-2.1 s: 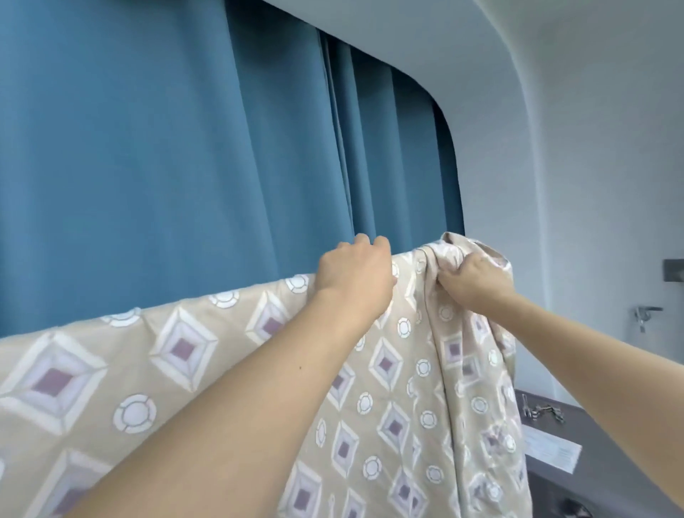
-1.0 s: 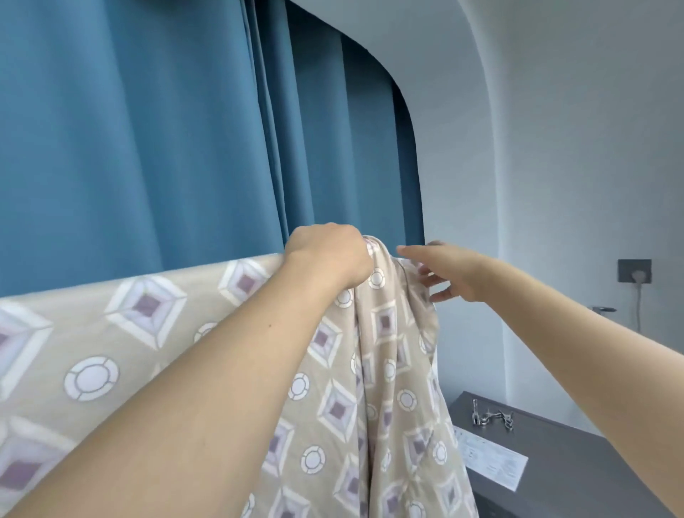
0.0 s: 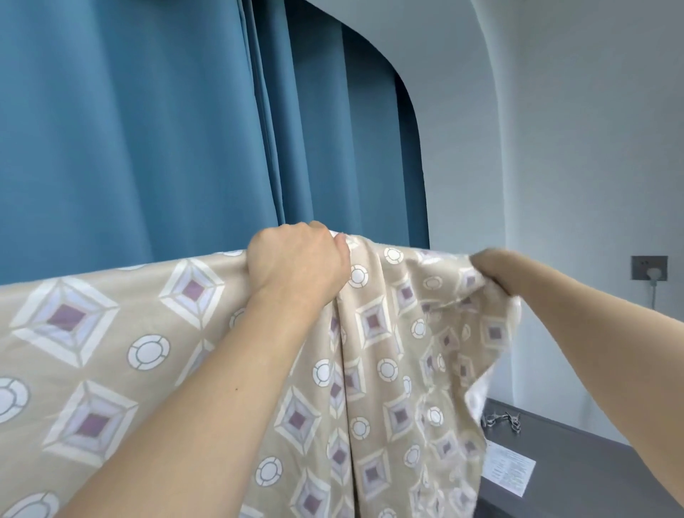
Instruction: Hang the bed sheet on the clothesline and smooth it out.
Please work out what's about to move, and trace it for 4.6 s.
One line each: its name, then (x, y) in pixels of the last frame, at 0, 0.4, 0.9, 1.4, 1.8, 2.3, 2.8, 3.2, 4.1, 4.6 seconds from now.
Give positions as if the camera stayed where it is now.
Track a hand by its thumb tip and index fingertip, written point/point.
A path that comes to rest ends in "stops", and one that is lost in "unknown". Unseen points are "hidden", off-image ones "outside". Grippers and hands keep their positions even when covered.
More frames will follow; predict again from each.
beige patterned bed sheet: (315, 390) (304, 384) (323, 378) (307, 382) (280, 356) (269, 380) (192, 402) (200, 402) (256, 397) (239, 393)
left hand: (335, 226)/(312, 249) (332, 228)/(307, 248) (315, 230)/(305, 238) (298, 233)/(300, 231) (249, 189)/(252, 184) (264, 221)/(260, 226) (351, 317)/(306, 338) (374, 318)/(329, 357) (267, 161)/(280, 181) (268, 219)/(251, 239)
right hand: (473, 274)/(471, 282) (373, 273)/(396, 278) (477, 268)/(471, 274) (403, 243)/(407, 256) (378, 221)/(378, 227) (338, 245)/(324, 252) (337, 207)/(322, 220) (334, 222)/(322, 240) (323, 252)/(330, 232) (333, 192)/(329, 208)

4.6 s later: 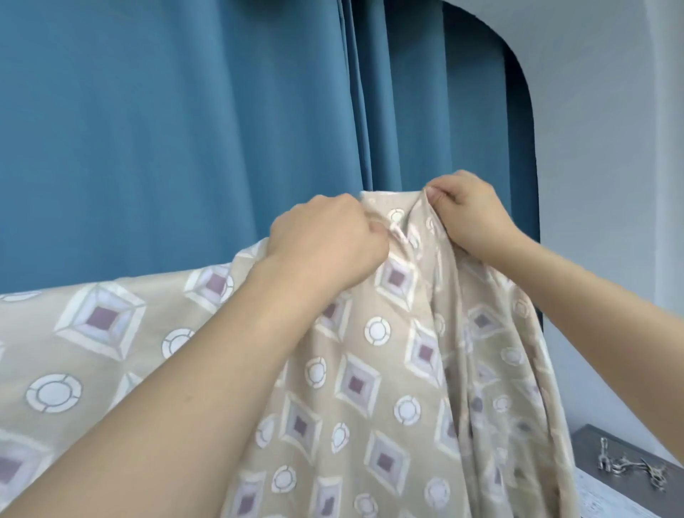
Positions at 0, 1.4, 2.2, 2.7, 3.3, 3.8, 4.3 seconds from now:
beige patterned bed sheet: (331, 385) (298, 382) (241, 413) (171, 429) (130, 449) (54, 504) outside
left hand: (365, 217)/(348, 238) (304, 266)/(295, 272) (215, 269)/(202, 278) (131, 202)/(133, 217) (190, 274)/(182, 290) outside outside
right hand: (432, 188)/(427, 205) (377, 230)/(371, 249) (349, 220)/(358, 262) (273, 227)/(308, 270) (256, 253)/(241, 255) (223, 241)/(245, 289) (5, 275)/(82, 293)

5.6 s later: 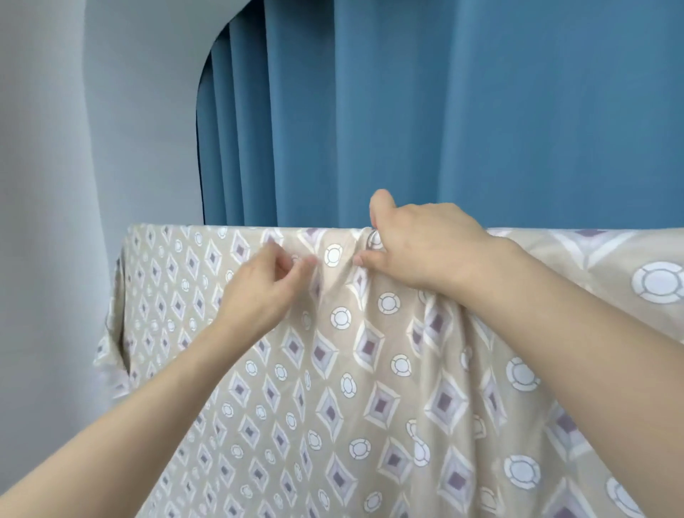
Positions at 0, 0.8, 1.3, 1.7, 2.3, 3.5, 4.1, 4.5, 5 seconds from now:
beige patterned bed sheet: (385, 379) (345, 330) (311, 329) (272, 327) (278, 336) (262, 339) (250, 351) (263, 358) (248, 341)
left hand: (312, 256)/(291, 270) (276, 156)/(278, 173) (302, 233)/(297, 246) (226, 225)/(223, 232) (257, 328)/(239, 339) (227, 224)/(219, 232) (186, 236)/(189, 226) (201, 343)/(196, 363) (123, 196)/(135, 195)
right hand: (353, 246)/(385, 221) (362, 172)/(361, 182) (300, 231)/(312, 249) (265, 219)/(275, 241) (277, 218)/(294, 242) (206, 242)/(241, 238) (219, 229)/(232, 230) (222, 238)/(230, 232) (215, 230)/(237, 226)

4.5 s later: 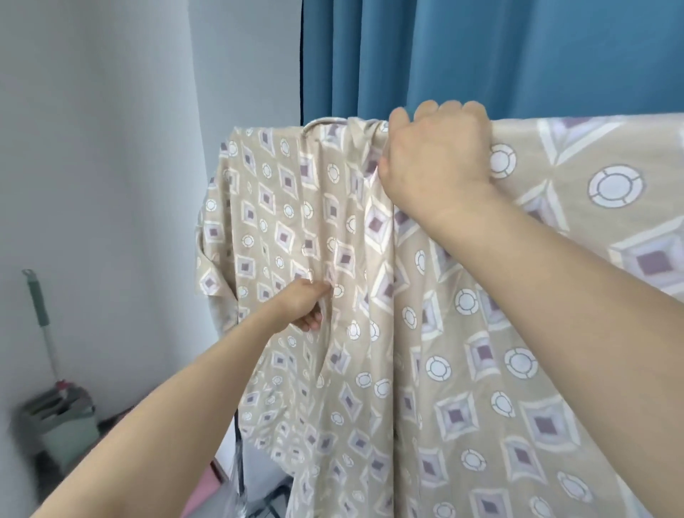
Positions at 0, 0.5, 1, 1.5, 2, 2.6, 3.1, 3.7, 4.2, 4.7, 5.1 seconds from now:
beige patterned bed sheet: (427, 320) (416, 297) (345, 248) (311, 249) (285, 234) (296, 220) (280, 239) (267, 239) (284, 236) (278, 213) (300, 203)
left hand: (327, 285)/(323, 308) (255, 67)/(272, 67) (290, 114)/(284, 125) (238, 219)/(233, 218) (214, 147)/(219, 153) (272, 157)/(273, 158) (226, 236)/(230, 241) (192, 126)/(195, 123) (206, 156)/(221, 160) (200, 127)/(208, 142) (207, 107)/(213, 106)
right hand: (401, 141)/(412, 131) (398, 124)/(421, 123) (287, 132)/(306, 100) (264, 135)/(277, 128) (251, 129)/(245, 121) (264, 112)/(272, 120) (232, 129)/(253, 131) (230, 122)/(257, 130) (252, 134)/(250, 126) (266, 95)/(256, 112) (301, 90)/(303, 91)

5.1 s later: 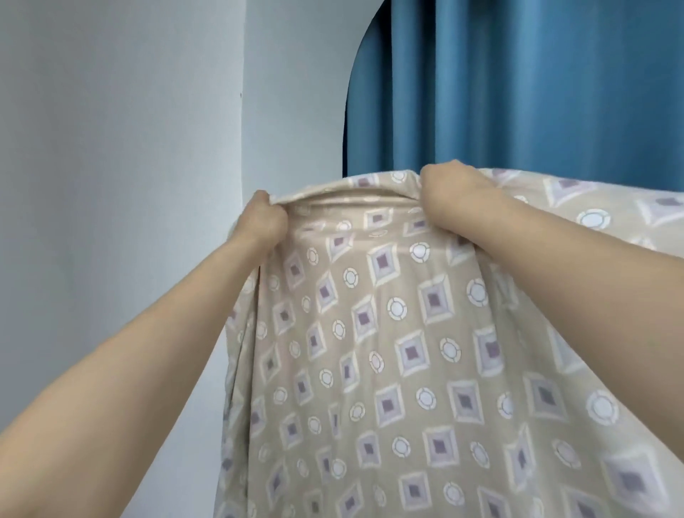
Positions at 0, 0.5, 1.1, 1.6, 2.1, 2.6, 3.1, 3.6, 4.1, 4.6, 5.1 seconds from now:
beige patterned bed sheet: (444, 352) (465, 409) (610, 458) outside (637, 458) outside outside outside outside hidden hidden
left hand: (273, 216)/(278, 214) (351, 265)/(343, 280) (528, 275)/(512, 232) (561, 262)/(555, 253) (592, 231)/(608, 241) outside outside outside unknown
right hand: (441, 194)/(433, 194) (373, 238)/(401, 272) (601, 284)/(631, 250) outside outside outside outside outside unknown

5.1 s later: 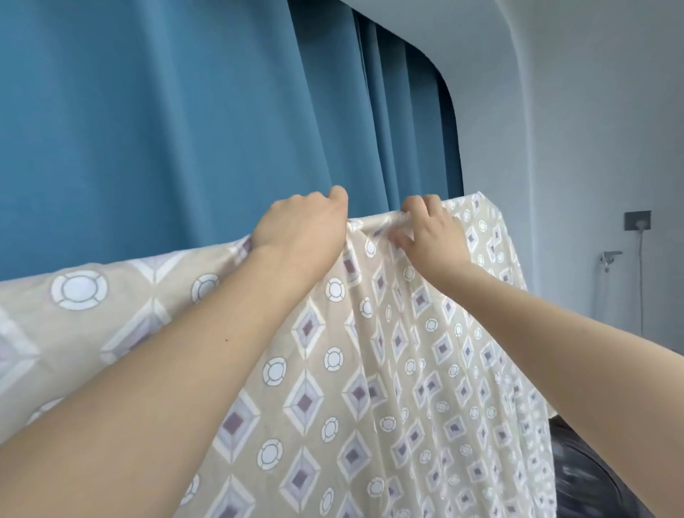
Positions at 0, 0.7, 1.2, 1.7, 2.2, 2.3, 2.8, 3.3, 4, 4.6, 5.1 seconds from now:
beige patterned bed sheet: (342, 368) (337, 361) (332, 334) (350, 322) (395, 312) (400, 310) (401, 303) (416, 295) (435, 280) stops
left hand: (301, 217)/(324, 209) (356, 217)/(331, 224) (330, 201)/(319, 226) (321, 200)/(326, 205) (395, 214)/(375, 218) (395, 206)/(374, 218) (368, 197)/(359, 220) (427, 226)/(414, 215) (415, 194)/(412, 205) (434, 207)/(418, 210) (435, 192)/(420, 214)
right hand: (398, 232)/(409, 211) (424, 198)/(419, 198) (375, 153)/(371, 156) (366, 218)/(363, 225) (437, 206)/(430, 201) (434, 213)/(432, 205) (426, 196)/(430, 208) (411, 217)/(417, 224) (443, 200)/(451, 202) (441, 194)/(446, 203) (468, 197)/(470, 201)

